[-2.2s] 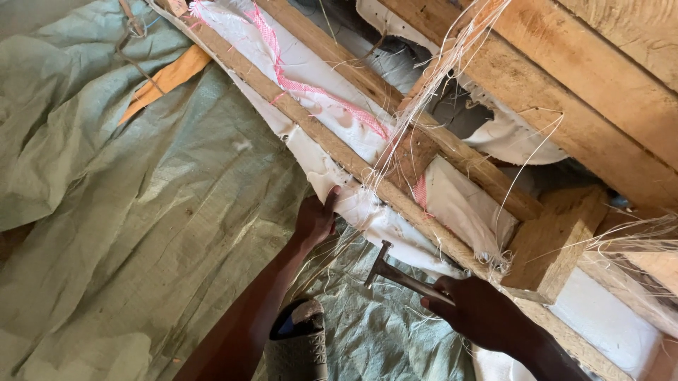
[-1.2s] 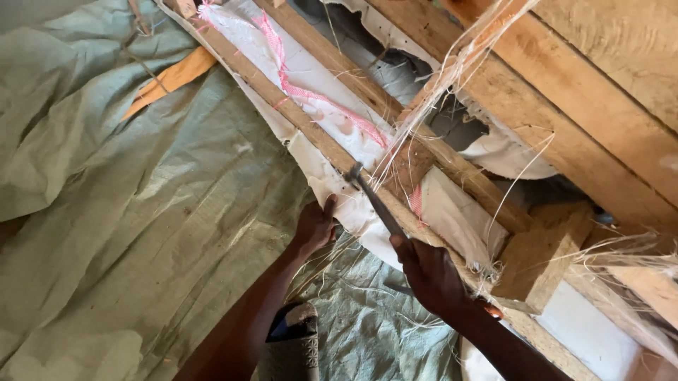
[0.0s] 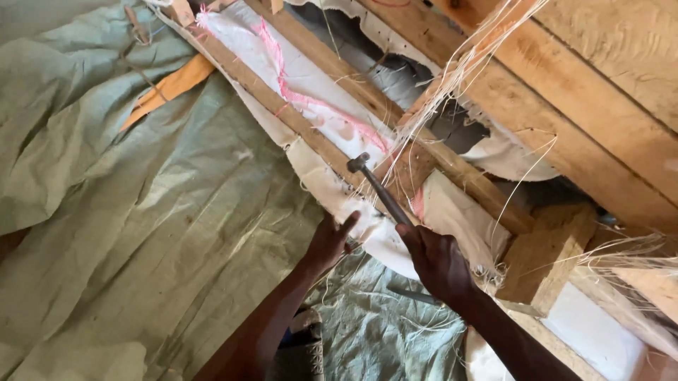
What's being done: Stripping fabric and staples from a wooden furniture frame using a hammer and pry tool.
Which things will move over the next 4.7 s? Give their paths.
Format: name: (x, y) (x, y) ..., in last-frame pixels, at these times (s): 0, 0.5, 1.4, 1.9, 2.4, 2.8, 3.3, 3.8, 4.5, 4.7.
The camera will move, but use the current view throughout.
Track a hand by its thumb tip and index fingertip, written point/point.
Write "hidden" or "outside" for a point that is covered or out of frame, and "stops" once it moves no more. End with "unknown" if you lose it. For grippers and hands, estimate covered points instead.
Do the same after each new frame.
metal hammer: (386, 198) (419, 196) (370, 233) (388, 243) (411, 281) (399, 272) (350, 272) (347, 268) (343, 261) (343, 262)
white upholstery fabric: (355, 215) (362, 222) (353, 222) (352, 222) (340, 222) stops
left hand: (353, 212)/(339, 221) (356, 212)/(350, 246) (346, 225)/(339, 248) (341, 227)/(333, 251) (308, 264)/(301, 264) (248, 322)/(223, 282) (233, 300)/(237, 283) (218, 301)/(224, 279) (265, 287)/(256, 282) (254, 301)/(252, 288)
right hand: (401, 237)/(413, 248) (423, 254)/(413, 261) (397, 267)/(393, 259) (418, 270)/(414, 269) (447, 303)/(439, 288) (453, 292)/(424, 282) (340, 252)/(351, 251) (279, 251)/(302, 237) (325, 246)/(344, 255) (336, 256)/(353, 260)

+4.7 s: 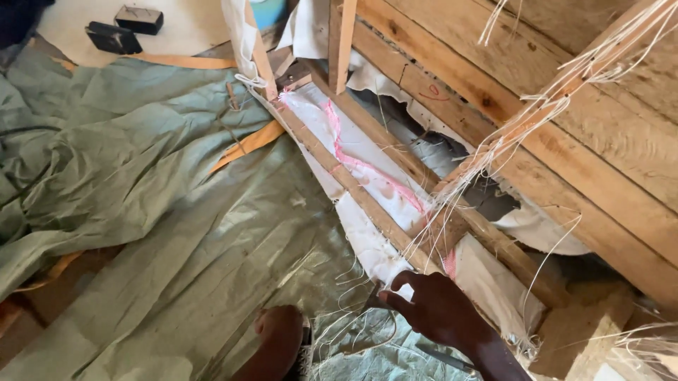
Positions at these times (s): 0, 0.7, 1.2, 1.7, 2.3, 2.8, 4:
metal hammer: (383, 302) (400, 312) (404, 311) (402, 309) (399, 309) (406, 313) (409, 315)
white upholstery fabric: (377, 254) (372, 247) (378, 245) (374, 243) (370, 240) (372, 242) (375, 245)
thin tan strip: hidden hidden (342, 196) (331, 206) (333, 200) (339, 199) (341, 209)
left hand: (285, 338)/(284, 325) (347, 190)/(336, 211) (345, 206)/(345, 222) (323, 210)/(318, 234) (330, 196)/(314, 202) (339, 200)/(338, 218) (340, 219)/(339, 224)
right hand: (378, 295)/(391, 302) (392, 318)/(400, 305) (404, 321)/(408, 308) (401, 314)/(405, 308) (402, 313)/(405, 308) (427, 331)/(428, 332) (419, 325)/(431, 331)

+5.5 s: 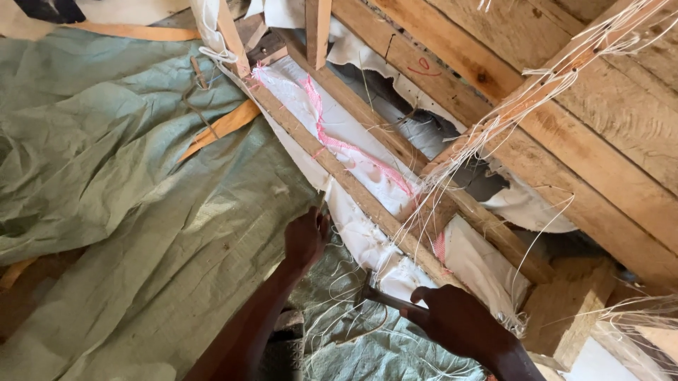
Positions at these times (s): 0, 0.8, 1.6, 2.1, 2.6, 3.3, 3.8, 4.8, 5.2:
metal hammer: (395, 304) (368, 221) (300, 257) (349, 220) (363, 214) (403, 174) (349, 207) (339, 218) (377, 173)
thin tan strip: (323, 201) (321, 205) (315, 209) (313, 213) (316, 212) (315, 211) (312, 211) (311, 218) (314, 210)
left hand: (328, 216)/(319, 218) (327, 216)/(320, 221) (310, 226)/(311, 230) (312, 228)/(309, 235) (311, 235)/(308, 239) (310, 229)/(307, 231) (310, 231)/(306, 239) (312, 229)/(310, 230) (323, 177)/(319, 191)
right hand: (403, 313)/(412, 308) (392, 272)/(384, 285) (350, 263)/(352, 261) (376, 255)/(384, 248) (395, 243)/(386, 239) (412, 220)/(408, 212) (372, 239)/(380, 235) (377, 244)/(385, 257) (389, 215)/(393, 241)

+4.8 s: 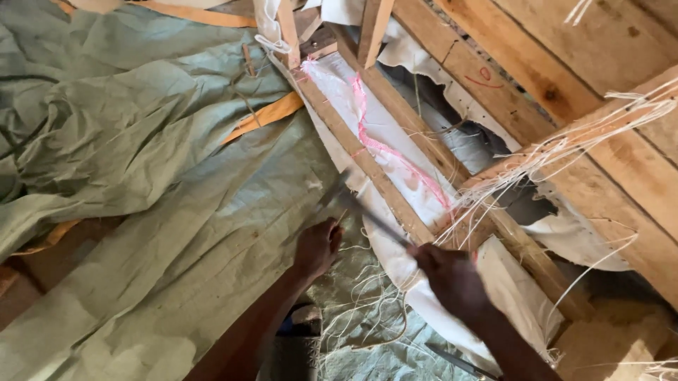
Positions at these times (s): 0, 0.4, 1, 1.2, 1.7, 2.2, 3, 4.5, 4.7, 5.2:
metal hammer: (376, 220) (423, 180) (398, 199) (399, 198) (396, 202) (403, 215) (402, 220) (402, 204) (402, 201) (415, 185)
thin tan strip: (342, 216) (347, 208) (354, 197) (356, 193) (349, 199) (350, 203) (350, 205) hidden (356, 186) (359, 187)
left hand: (342, 228)/(340, 228) (360, 177)/(353, 190) (365, 194)/(353, 205) (364, 203)/(349, 213) (349, 204)/(339, 225) (348, 217)/(338, 236) (345, 220)/(335, 238) (362, 176)/(356, 196) (359, 181)/(359, 202) (356, 191)/(347, 215)
right hand: (413, 253)/(418, 267) (431, 224)/(430, 252) (414, 232)/(416, 260) (414, 234)/(416, 260) (412, 239)/(414, 262) (420, 247)/(423, 269) (415, 244)/(422, 269) (418, 235)/(420, 261) (420, 233)/(421, 259) (431, 223)/(431, 251)

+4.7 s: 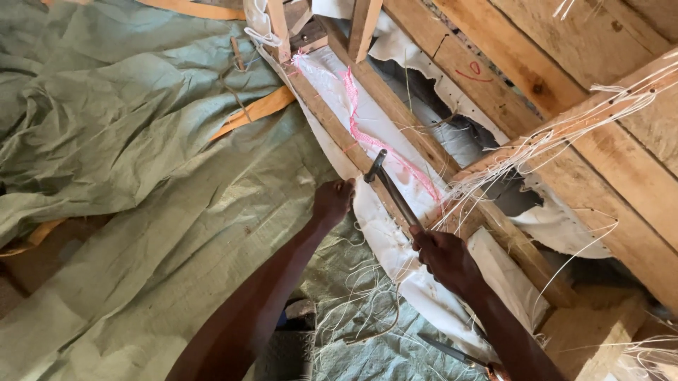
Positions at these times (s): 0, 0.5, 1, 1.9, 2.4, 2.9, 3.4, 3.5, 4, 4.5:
metal hammer: (396, 197) (409, 181) (401, 197) (399, 199) (380, 196) (379, 197) (377, 197) (379, 194) (383, 202) (375, 202)
left hand: (353, 178)/(353, 199) (350, 188)/(342, 212) (328, 180)/(328, 182) (355, 183)/(348, 196) (356, 191)/(348, 200) (354, 192)/(348, 201) (351, 194)/(347, 204) stops
right hand: (414, 229)/(416, 254) (425, 219)/(425, 246) (418, 228)/(422, 256) (410, 229)/(415, 259) (395, 237)/(394, 234) (402, 241)/(398, 226) (408, 245)/(398, 227) (406, 242)/(395, 222) (399, 242)/(397, 235) (402, 244)/(394, 227)

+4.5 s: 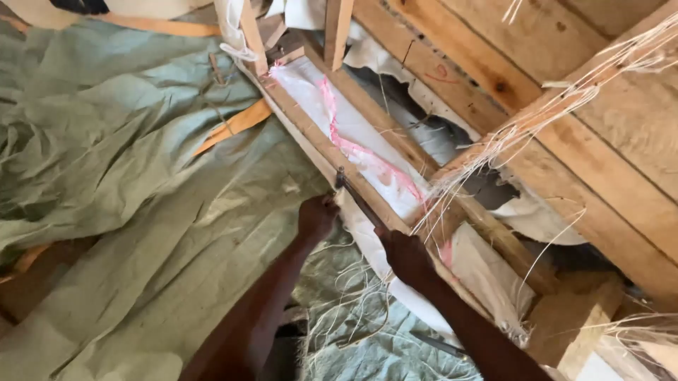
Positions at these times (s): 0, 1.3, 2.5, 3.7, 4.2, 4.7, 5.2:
metal hammer: (361, 204) (354, 196) (404, 211) (401, 204) stops
thin tan strip: (334, 196) hidden (327, 220) stops
left hand: (339, 203)/(332, 212) (337, 212)/(329, 222) (345, 289)/(338, 259) (336, 288)/(329, 263) stops
right hand: (391, 244)/(381, 228) (373, 236)/(383, 252) (425, 236)/(430, 244) (400, 237)/(422, 234) stops

